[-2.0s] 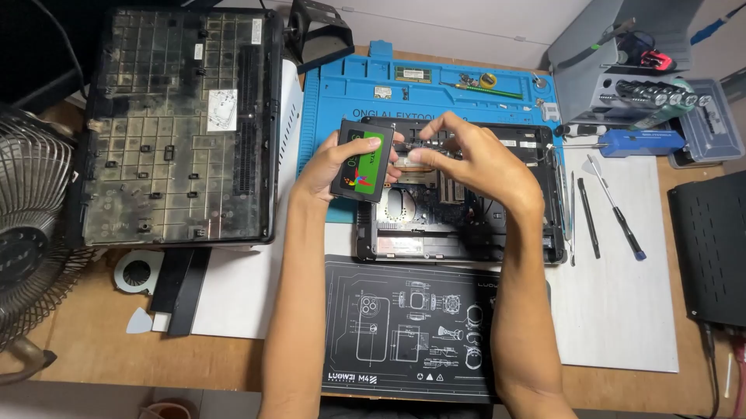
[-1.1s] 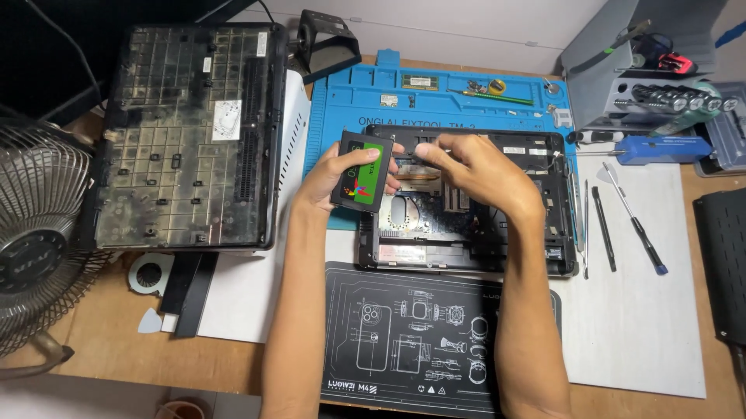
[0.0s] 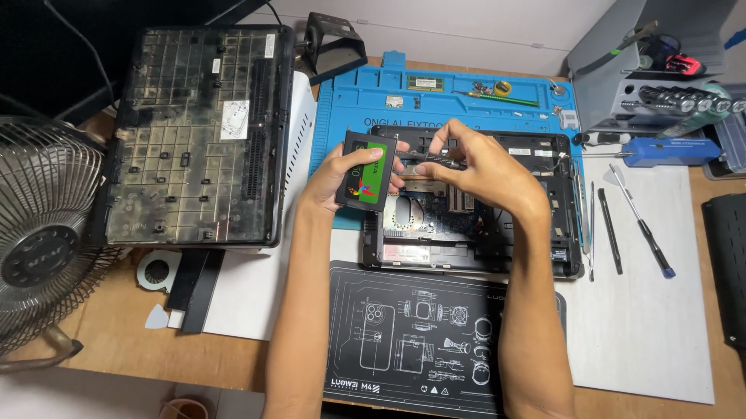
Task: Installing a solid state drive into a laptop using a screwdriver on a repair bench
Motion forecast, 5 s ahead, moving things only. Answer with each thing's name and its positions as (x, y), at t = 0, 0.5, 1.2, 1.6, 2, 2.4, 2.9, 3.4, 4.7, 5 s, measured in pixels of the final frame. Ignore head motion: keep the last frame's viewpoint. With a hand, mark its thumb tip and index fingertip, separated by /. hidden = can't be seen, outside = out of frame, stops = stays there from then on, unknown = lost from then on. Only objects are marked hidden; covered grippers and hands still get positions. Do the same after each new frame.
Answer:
black SSD with green label: (365, 171) (367, 169) (369, 168) (365, 166) (366, 167) (366, 168) (364, 166) (358, 159) (349, 147) (350, 153)
small precision screwdriver: (434, 161) (429, 155) (439, 154) (442, 152) (443, 152) (445, 153) (444, 152) (453, 147) (453, 144) (435, 146)
left hand: (384, 155)/(396, 150) (385, 153)/(397, 145) (386, 152)/(401, 144) (381, 149)/(402, 139) (382, 150)/(404, 139) (383, 151)/(404, 140) (382, 151)/(402, 139) (370, 139)/(393, 127) (346, 122)/(361, 112) (352, 140)/(362, 128)
right hand: (422, 170)/(436, 155) (420, 155)/(432, 170) (424, 161)/(431, 160) (426, 158)/(434, 155) (426, 158)/(435, 156) (426, 159)/(435, 156) (427, 160)/(436, 156) (433, 153)/(442, 151) (437, 149)/(439, 145) (422, 157)/(426, 148)

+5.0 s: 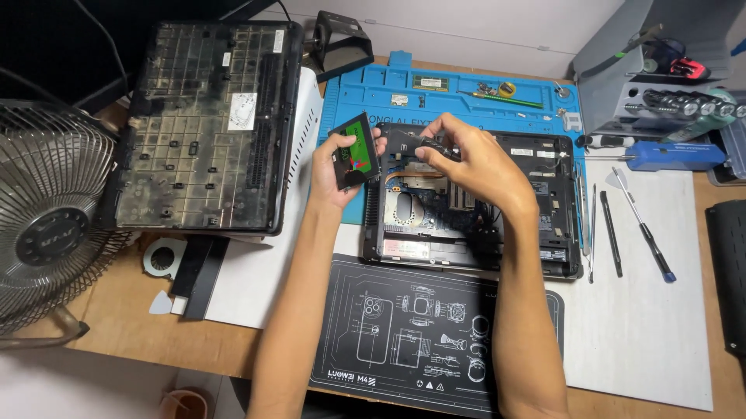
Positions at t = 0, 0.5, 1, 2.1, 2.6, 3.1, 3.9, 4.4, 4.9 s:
black SSD with green label: (353, 150) (359, 142) stops
small precision screwdriver: (436, 144) (432, 149) (429, 153) (421, 161) (420, 161) (409, 168) (414, 164) (407, 171) (413, 168)
right hand: (423, 155)/(427, 146) (423, 158)/(424, 152) (419, 163)/(420, 155) (401, 174)/(402, 164) (400, 171)/(405, 170) (410, 158)/(420, 188) (395, 166)/(410, 176) (406, 155)/(425, 191) (401, 167)/(413, 185)

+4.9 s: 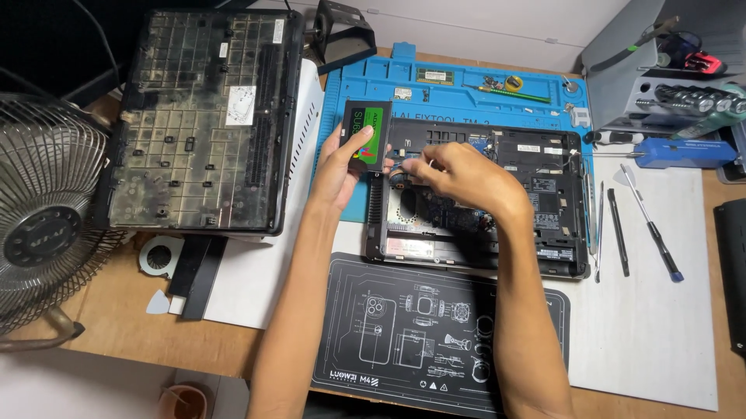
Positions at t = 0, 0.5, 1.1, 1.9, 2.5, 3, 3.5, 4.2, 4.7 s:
black SSD with green label: (366, 136) (362, 133) (360, 132) (377, 140) (380, 143) (379, 141) (374, 132) (392, 129) (393, 132)
small precision screwdriver: (420, 166) (418, 169) (409, 169) (437, 140) (425, 145) (424, 137) (416, 140) (431, 135) (429, 133)
left hand: (368, 129)/(367, 119) (365, 128)/(363, 120) (357, 126)/(356, 121) (382, 131)/(384, 109) (391, 139)/(394, 132) (386, 133)/(386, 132) (373, 127)/(378, 129) (378, 128)/(384, 129) (388, 130)/(391, 127)
right hand: (407, 166)/(420, 185) (404, 180)/(418, 155) (401, 158)/(418, 181) (421, 143)/(426, 144) (417, 151)/(420, 152) (412, 146)/(422, 149) (390, 154)/(403, 156) (408, 136)/(415, 145) (417, 131)/(424, 131)

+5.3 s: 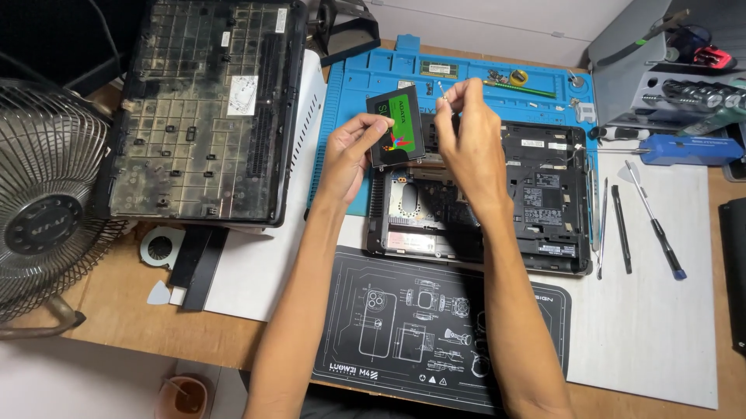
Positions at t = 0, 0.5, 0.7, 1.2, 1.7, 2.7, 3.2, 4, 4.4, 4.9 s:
black SSD with green label: (395, 126) (393, 125) (395, 127) (396, 133) (455, 97) (446, 102) (461, 90) (471, 92) (469, 91) (454, 91)
small precision screwdriver: (446, 102) (459, 99) (456, 101) (454, 123) (515, 102) (506, 105) (521, 102) (533, 100) (531, 100) (517, 100)
left hand: (383, 122)/(387, 119) (380, 123)/(384, 121) (381, 124)/(386, 123) (383, 126)/(388, 125) (364, 108)/(366, 122) (365, 107)/(365, 99) (383, 98)/(385, 85) (386, 90)/(390, 86) (384, 90)/(382, 79) (365, 97)/(373, 94)
right hand: (443, 99)/(445, 104) (462, 88)/(451, 108) (456, 95)/(451, 116) (415, 118)/(422, 130) (482, 87)/(482, 98) (475, 89)/(471, 100) (489, 84)/(485, 100) (501, 82)/(502, 101) (500, 83)/(502, 100) (484, 83)/(484, 99)

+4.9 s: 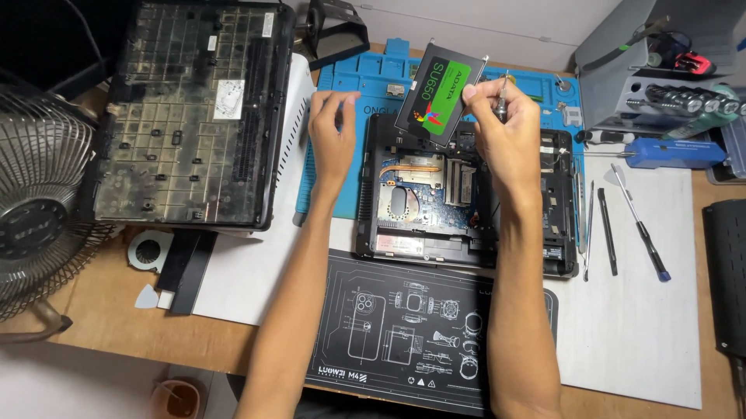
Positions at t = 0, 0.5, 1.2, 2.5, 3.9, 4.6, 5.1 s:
black SSD with green label: (439, 94) (409, 103) (363, 141) (359, 139) (366, 150) stops
small precision screwdriver: (501, 104) (472, 111) (490, 92) (434, 126) (447, 134) (450, 134) (433, 143)
left hand: (353, 100)/(362, 97) (401, 136)/(403, 105) (363, 118)/(360, 123) (367, 115)/(377, 112) (377, 128)/(393, 129) (383, 138)/(399, 133) (385, 142)/(398, 138)
right hand: (469, 87)/(470, 103) (433, 96)/(435, 105) (479, 100)/(471, 69) (431, 139)/(434, 120) (423, 136)/(421, 127) (433, 133)/(438, 152) (436, 130)/(455, 178)

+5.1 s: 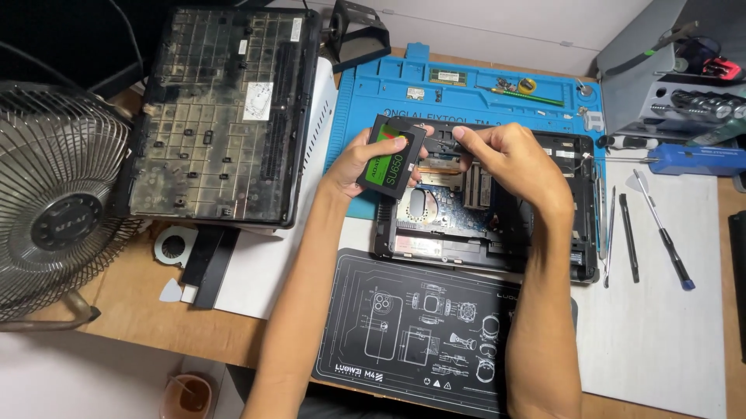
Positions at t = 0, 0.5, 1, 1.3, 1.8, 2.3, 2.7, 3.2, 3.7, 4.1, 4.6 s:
black SSD with green label: (390, 156) (389, 154) (388, 154) (386, 156) (390, 156) (379, 153) (378, 155) (367, 151) (372, 148) stops
small precision screwdriver: (455, 144) (454, 143) (462, 146) (455, 149) (464, 149) (437, 149) (439, 151) (440, 149) (439, 148) (434, 142) (443, 132)
left hand: (408, 143)/(420, 139) (407, 142)/(418, 136) (407, 142)/(418, 138) (406, 143)/(415, 139) (408, 148)/(417, 143) (397, 143)/(409, 139) (395, 145)/(404, 140) (388, 136)/(396, 133) (385, 139)/(390, 134) (386, 130)/(392, 128) (389, 128)/(385, 128)
right hand: (458, 132)/(476, 179) (454, 130)/(474, 176) (445, 163)/(463, 137) (460, 135)/(481, 179) (451, 150)/(454, 145) (440, 141)/(455, 173) (443, 140)/(458, 178) (418, 163)/(437, 131) (423, 155)/(430, 140) (418, 149)/(420, 143) (429, 134)/(422, 134)

